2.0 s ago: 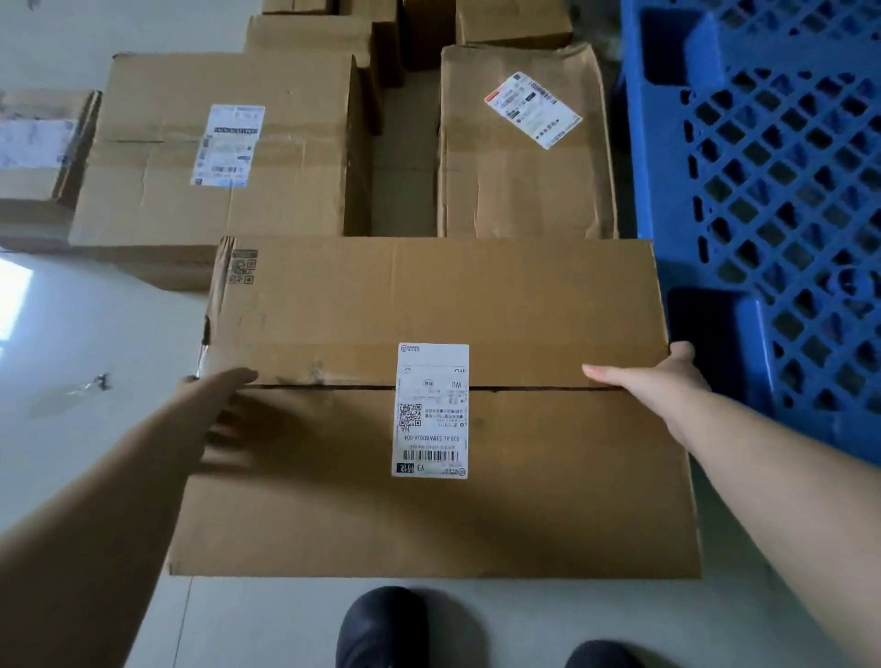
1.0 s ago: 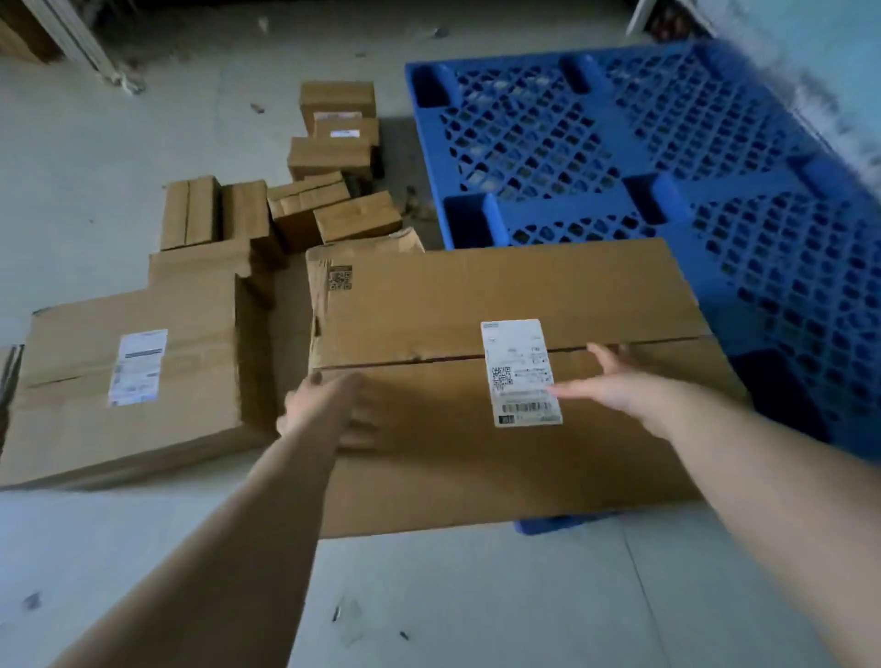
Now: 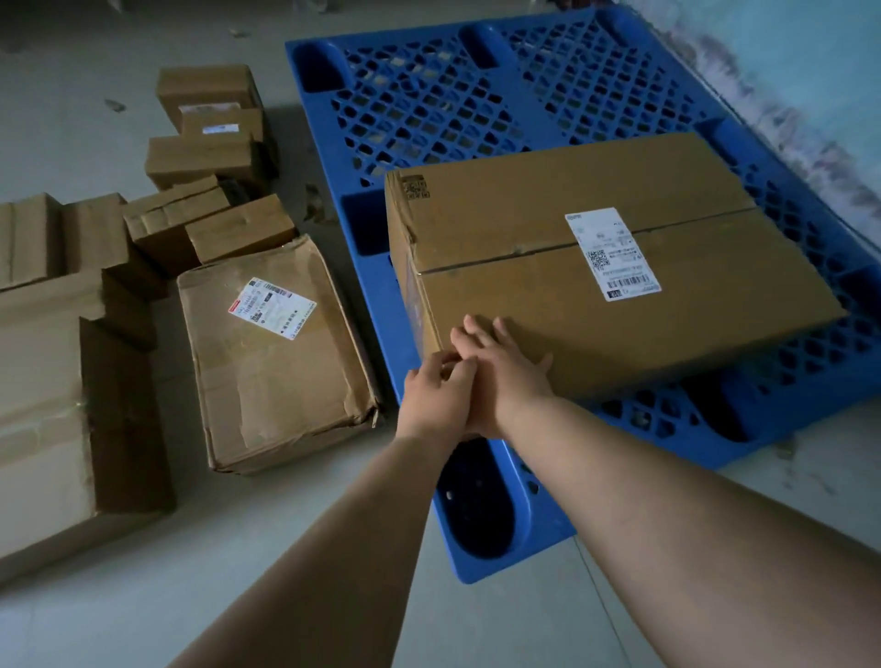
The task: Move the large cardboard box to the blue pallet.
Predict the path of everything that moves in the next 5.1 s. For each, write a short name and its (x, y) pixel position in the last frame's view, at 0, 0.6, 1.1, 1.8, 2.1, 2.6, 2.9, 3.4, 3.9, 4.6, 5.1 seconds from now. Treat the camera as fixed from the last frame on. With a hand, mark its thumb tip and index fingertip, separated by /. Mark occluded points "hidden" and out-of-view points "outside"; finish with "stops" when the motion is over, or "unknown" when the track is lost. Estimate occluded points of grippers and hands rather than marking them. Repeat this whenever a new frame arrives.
large cardboard box with QR code and white label: (599, 269) (486, 286) stops
medium CHANDO cardboard box: (69, 434) (69, 434) (69, 434) (69, 434) (30, 455) (1, 463) outside outside (232, 94) (429, 153) (541, 142)
left hand: (467, 356)/(465, 348) (146, 367)/(125, 345) outside outside outside outside outside outside outside (310, 119)/(317, 142) (439, 102)/(443, 115)
right hand: (439, 407)/(450, 322) (244, 417)/(256, 294) outside outside/(28, 404) (17, 486)/(103, 403) outside/(101, 420) outside/(59, 409) outside/(57, 256) outside (332, 158)/(340, 101) (469, 149)/(479, 94)

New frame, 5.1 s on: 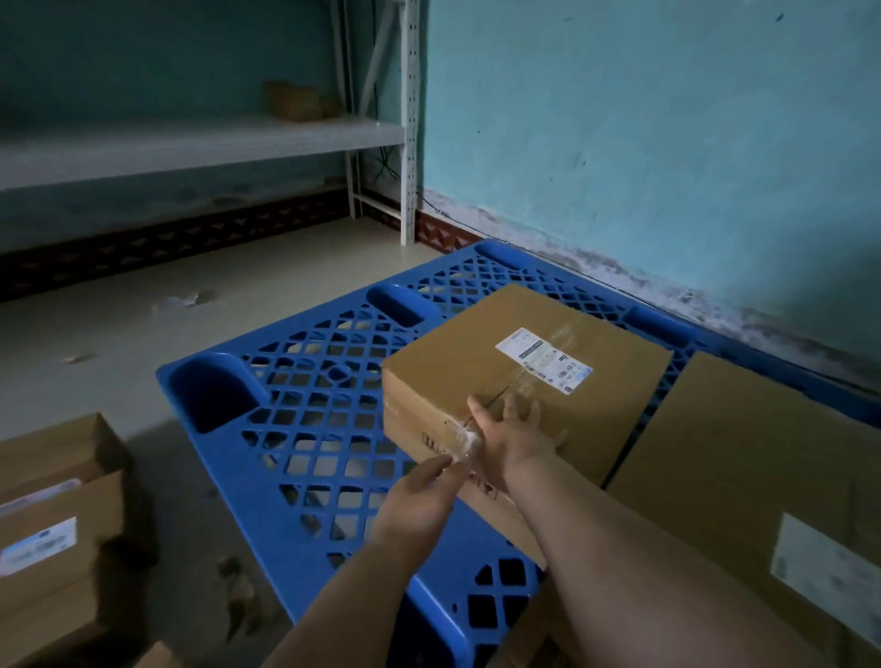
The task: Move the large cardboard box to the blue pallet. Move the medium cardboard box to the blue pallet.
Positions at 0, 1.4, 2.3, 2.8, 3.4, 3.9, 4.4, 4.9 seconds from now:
medium CHANDO cardboard box: (530, 399) (564, 357) stops
crumpled flat box with red-cornered label: hidden outside (264, 591) (331, 504) (207, 573) stops
left hand: (460, 454)/(453, 452) outside (194, 646)/(197, 654) (32, 664)/(31, 646) unknown
right hand: (490, 468)/(470, 393) outside outside/(218, 644) (293, 590)/(293, 509) unknown

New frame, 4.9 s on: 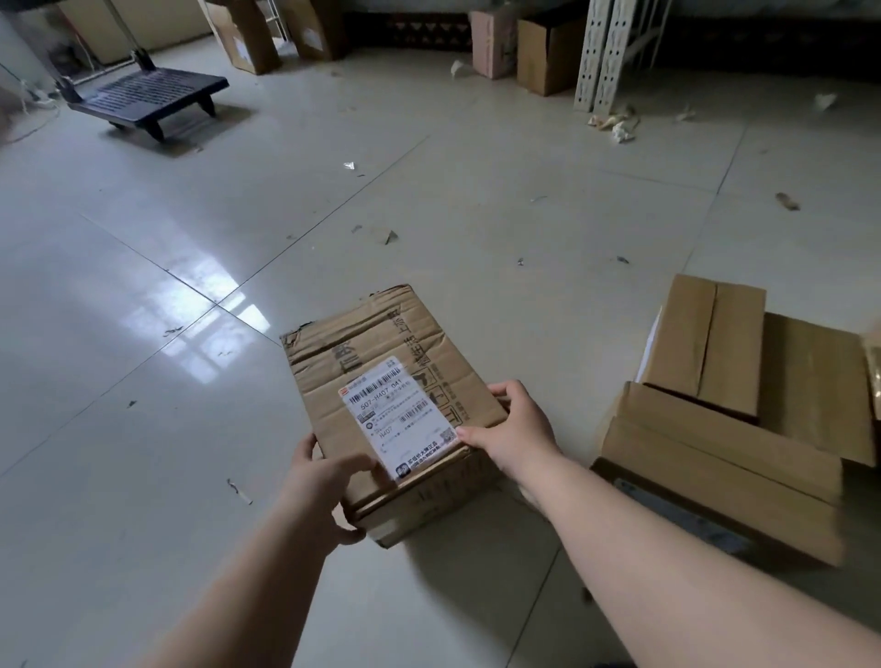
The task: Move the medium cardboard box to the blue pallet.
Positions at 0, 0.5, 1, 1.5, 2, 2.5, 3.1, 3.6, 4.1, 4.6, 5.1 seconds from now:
worn cardboard box with black print and label: (392, 410) outside hidden hidden hidden hidden hidden hidden hidden hidden hidden
left hand: (374, 466)/(338, 424) outside unknown
right hand: (452, 429)/(477, 395) outside unknown

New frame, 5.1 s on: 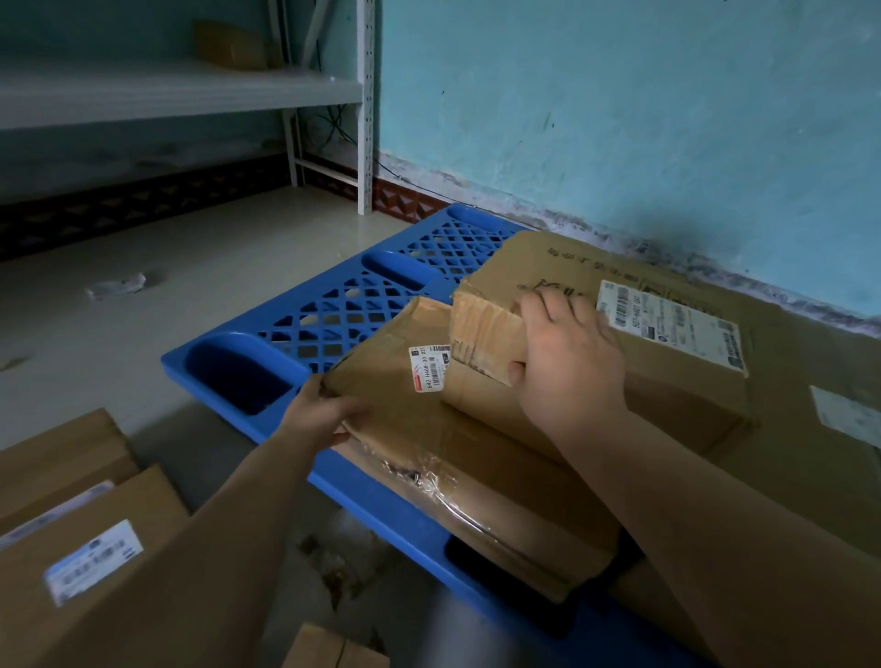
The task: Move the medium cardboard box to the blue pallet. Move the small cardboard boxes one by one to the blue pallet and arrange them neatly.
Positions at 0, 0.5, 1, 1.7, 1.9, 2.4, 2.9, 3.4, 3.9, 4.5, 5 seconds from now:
crumpled flat box with red-cornered label: (461, 455) (444, 426) stops
worn cardboard box with black print and label: (599, 358) (568, 331) stops
small creased box with shiny tape: hidden outside outside outside outside (366, 153) (692, 78) (659, 163) (604, 236) (606, 226) (606, 226)
left hand: (366, 401)/(339, 380) (295, 399)/(266, 364) outside outside outside/(150, 564) (346, 157)/(374, 9) (717, 116)/(707, 38) (634, 163)/(651, 149) (599, 242)/(575, 234) (397, 194)/(404, 175) outside
right hand: (520, 360)/(517, 299) (326, 393)/(354, 301) outside/(155, 634) outside/(151, 625) outside/(131, 550) (408, 199)/(446, 42) (692, 118)/(767, 74) (627, 167)/(696, 161) (618, 259)/(621, 254) (419, 195)/(452, 144) (91, 635)/(154, 523)

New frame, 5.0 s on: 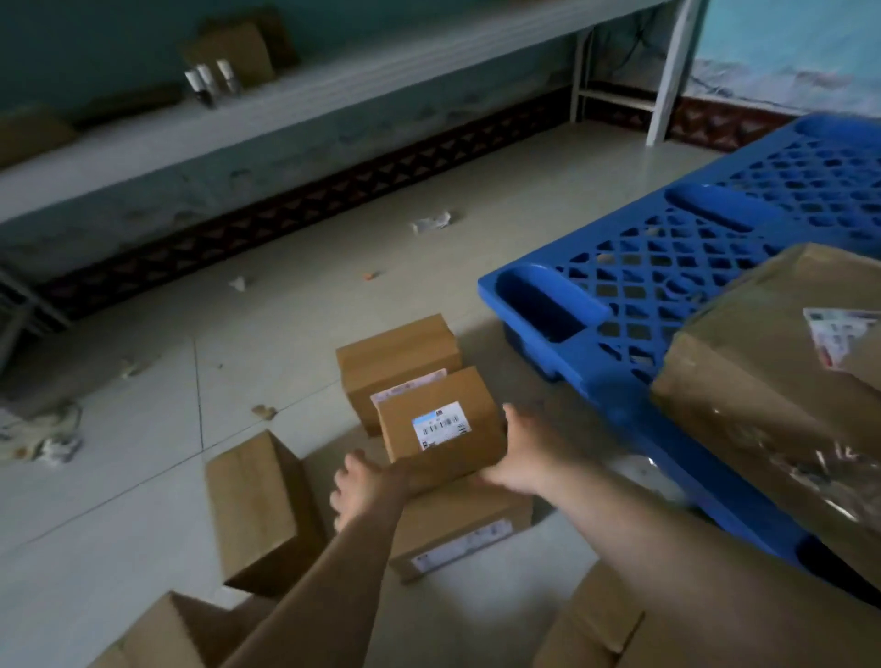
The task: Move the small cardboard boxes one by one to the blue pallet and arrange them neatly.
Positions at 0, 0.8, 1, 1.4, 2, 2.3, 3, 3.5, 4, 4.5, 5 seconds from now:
small box with dark seam and side label: (454, 516) (568, 179) outside hidden outside outside hidden hidden outside stops
small narrow brown box: (599, 623) (599, 623) (599, 623) (599, 623) (599, 623) (599, 623) (599, 623) (601, 662) (765, 334) hidden hidden
left hand: (403, 461)/(358, 455) (500, 180)/(460, 185) outside unknown
right hand: (465, 478)/(495, 412) (638, 148)/(735, 70) outside unknown

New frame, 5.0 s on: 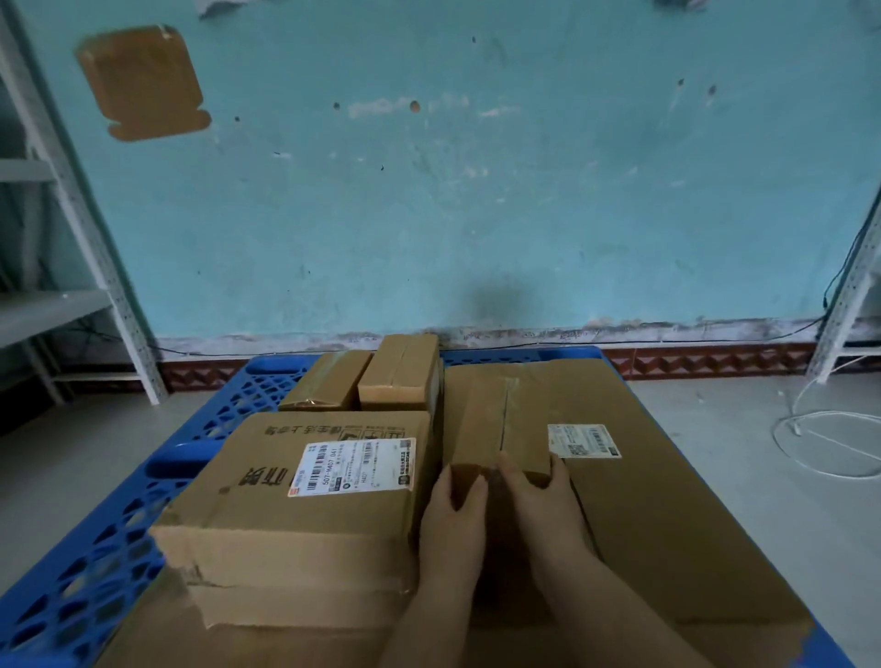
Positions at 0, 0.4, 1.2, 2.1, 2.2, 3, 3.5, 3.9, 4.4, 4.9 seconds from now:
small narrow brown box: (501, 434) (470, 390) hidden (463, 394) (463, 394) (463, 394) (463, 394) (463, 394) hidden hidden
small oblong box with side label: hidden hidden hidden outside outside (594, 436) (545, 388) hidden hidden hidden
left hand: (484, 478)/(460, 456) (482, 451)/(461, 429) unknown
right hand: (498, 451)/(545, 440) (469, 395)/(497, 406) unknown

